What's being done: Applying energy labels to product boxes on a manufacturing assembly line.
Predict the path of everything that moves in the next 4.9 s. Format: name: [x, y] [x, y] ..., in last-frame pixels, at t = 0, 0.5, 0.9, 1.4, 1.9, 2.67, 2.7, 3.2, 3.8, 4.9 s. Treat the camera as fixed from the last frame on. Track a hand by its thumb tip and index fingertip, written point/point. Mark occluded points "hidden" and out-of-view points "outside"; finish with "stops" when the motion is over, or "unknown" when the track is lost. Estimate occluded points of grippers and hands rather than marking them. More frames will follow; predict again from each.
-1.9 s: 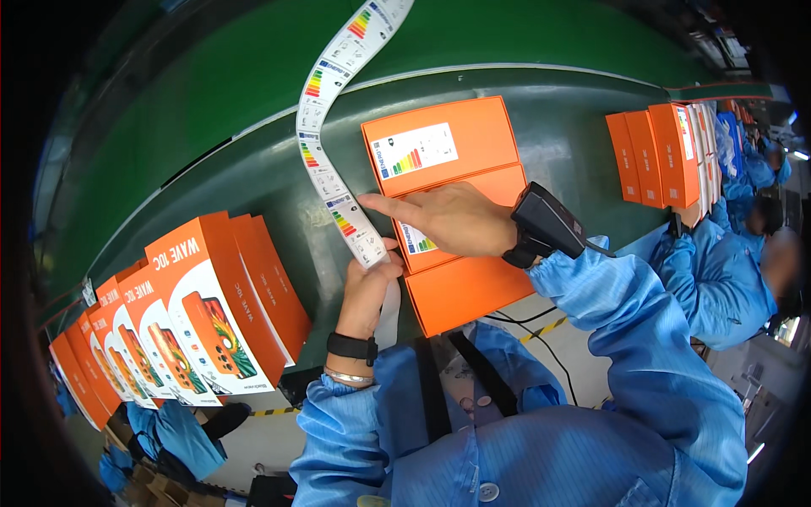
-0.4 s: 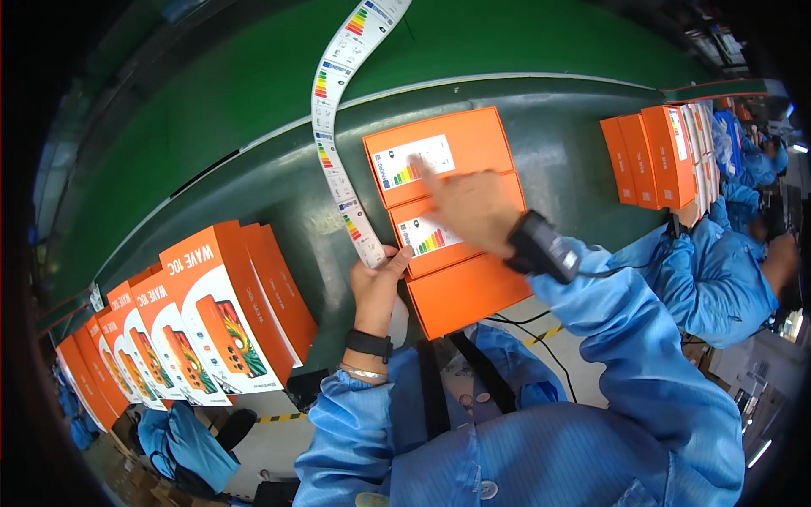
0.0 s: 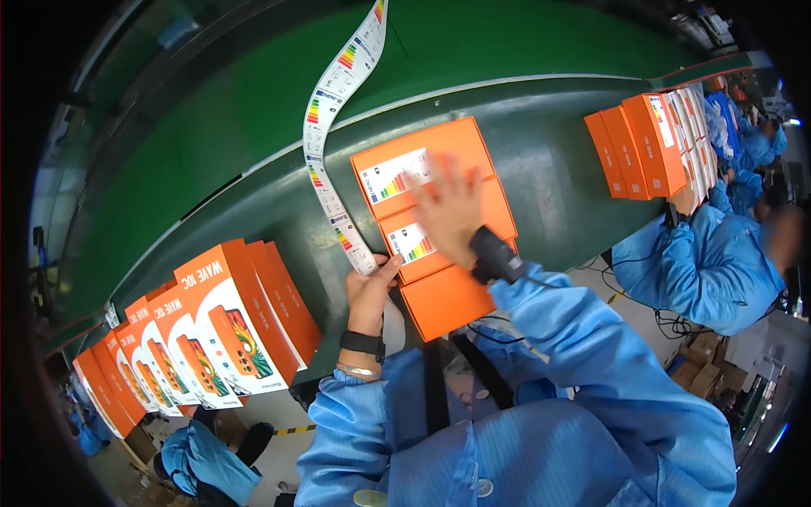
long strip of energy labels: [314, 142] [302, 144] [318, 205] [299, 200] [272, 203] [358, 206] [367, 208] [342, 204] [345, 204] [338, 151]
energy label sticker: [352, 245] [347, 281] [369, 354] [374, 349] [377, 348] [440, 315] [440, 314] [440, 309] [439, 307] [423, 308]
left hand: [397, 258]/[389, 261] [379, 316]/[390, 309] [373, 365]/[374, 323] [347, 310]/[365, 294] [340, 305]/[369, 285] [370, 321]/[369, 314] [378, 318]/[377, 313] [399, 310]/[399, 297] [398, 316]/[401, 298] [414, 305]/[400, 297]
right hand: [415, 209]/[407, 174] [381, 293]/[362, 251] [380, 342]/[362, 327] [382, 331]/[369, 322] [386, 335]/[378, 326] [451, 312]/[408, 285] [449, 311]/[405, 284] [442, 297]/[394, 279] [439, 296]/[392, 278] [426, 288]/[411, 253]

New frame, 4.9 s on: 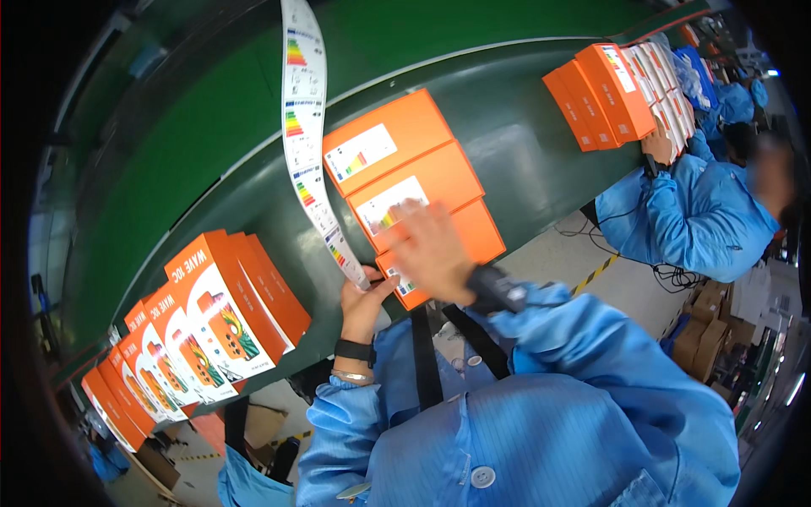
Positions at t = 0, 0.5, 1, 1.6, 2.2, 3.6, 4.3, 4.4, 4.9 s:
long strip of energy labels: [302, 142] [306, 119] [244, 99] [215, 89] [315, 47] [192, 261] [233, 234] stops
energy label sticker: [403, 281] [410, 275] [390, 213] [342, 133] [489, 105] [601, 84] stops
orange phone box: [450, 251] [430, 264] [412, 204] [378, 117] [517, 121] [601, 97] stops
orange phone box: [416, 194] [416, 194] [401, 186] [379, 174] hidden hidden hidden hidden hidden
stack of orange WAVE 10C boxes: [222, 319] [222, 319] [222, 319] [222, 319] [222, 319] [222, 319] [222, 319] [222, 319] [232, 306]
left hand: [394, 279]/[379, 273] [389, 288]/[379, 277] [357, 226]/[354, 221] [306, 154]/[311, 158] [403, 109]/[421, 116] [246, 504]/[246, 498] [372, 377]/[361, 369] [401, 317]/[386, 291] [251, 402]/[250, 381]
right hand: [400, 258]/[378, 225] [461, 245]/[472, 215] [453, 174]/[438, 159] [430, 105]/[417, 102] [536, 156]/[521, 138] [409, 200]/[396, 199] [155, 265]/[150, 250] [156, 346]/[144, 326] [163, 243]/[188, 233]

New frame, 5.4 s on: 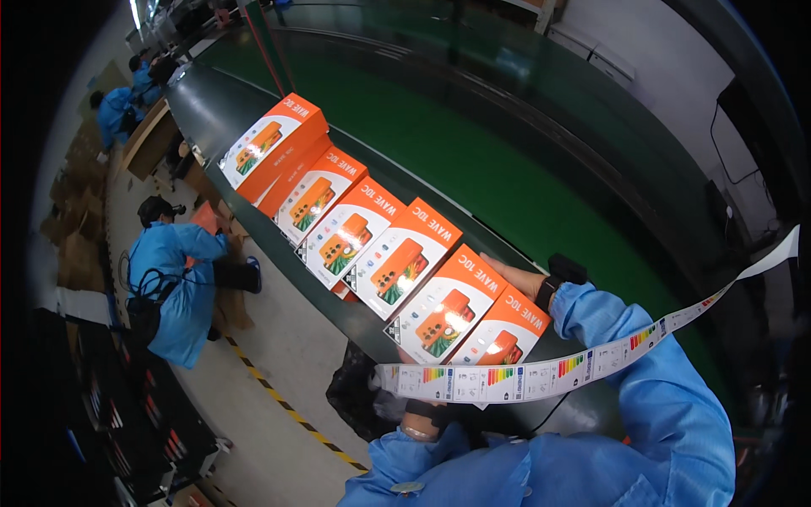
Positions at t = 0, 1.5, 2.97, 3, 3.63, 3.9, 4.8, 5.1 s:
stack of orange WAVE 10C boxes: [469, 323] [544, 399] [581, 371] [582, 371] [577, 372] [566, 386] [562, 391] [554, 403]
left hand: [399, 347]/[431, 331] [523, 350]/[539, 364] [565, 325]/[565, 341] [566, 325]/[565, 341] [549, 361]/[549, 355] [520, 390]/[527, 385] [533, 375]/[537, 367] [537, 378]/[540, 369]
right hand: [481, 255]/[462, 280] [608, 372]/[573, 372] [613, 375]/[597, 370] [612, 373]/[597, 368] [614, 395]/[595, 386] [620, 405]/[607, 387] [622, 406]/[614, 380] [609, 414]/[601, 393]

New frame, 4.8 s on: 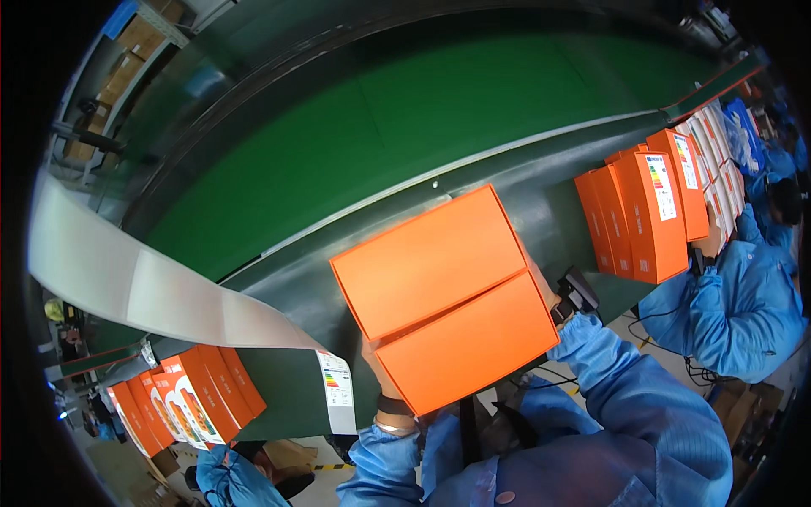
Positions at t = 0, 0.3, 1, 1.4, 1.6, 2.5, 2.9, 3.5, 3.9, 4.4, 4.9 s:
stack of orange WAVE 10C boxes: [446, 302] [458, 316] [471, 301] stops
stack of orange WAVE 10C boxes: [200, 398] [200, 398] [200, 398] [200, 398] [200, 398] [232, 388] [278, 387] [274, 392] [213, 448] [346, 395] [396, 287]
left hand: [381, 338]/[388, 315] [382, 340]/[391, 316] [365, 338]/[381, 320] [252, 461]/[271, 439] [220, 440]/[239, 410] [238, 425]/[237, 401] [272, 428]/[280, 402] [258, 421]/[265, 398] [253, 487]/[249, 463] [279, 435]/[306, 420] [260, 338]/[298, 304]
right hand: [526, 253]/[488, 225] [531, 268]/[497, 249] [559, 215]/[523, 195] unknown

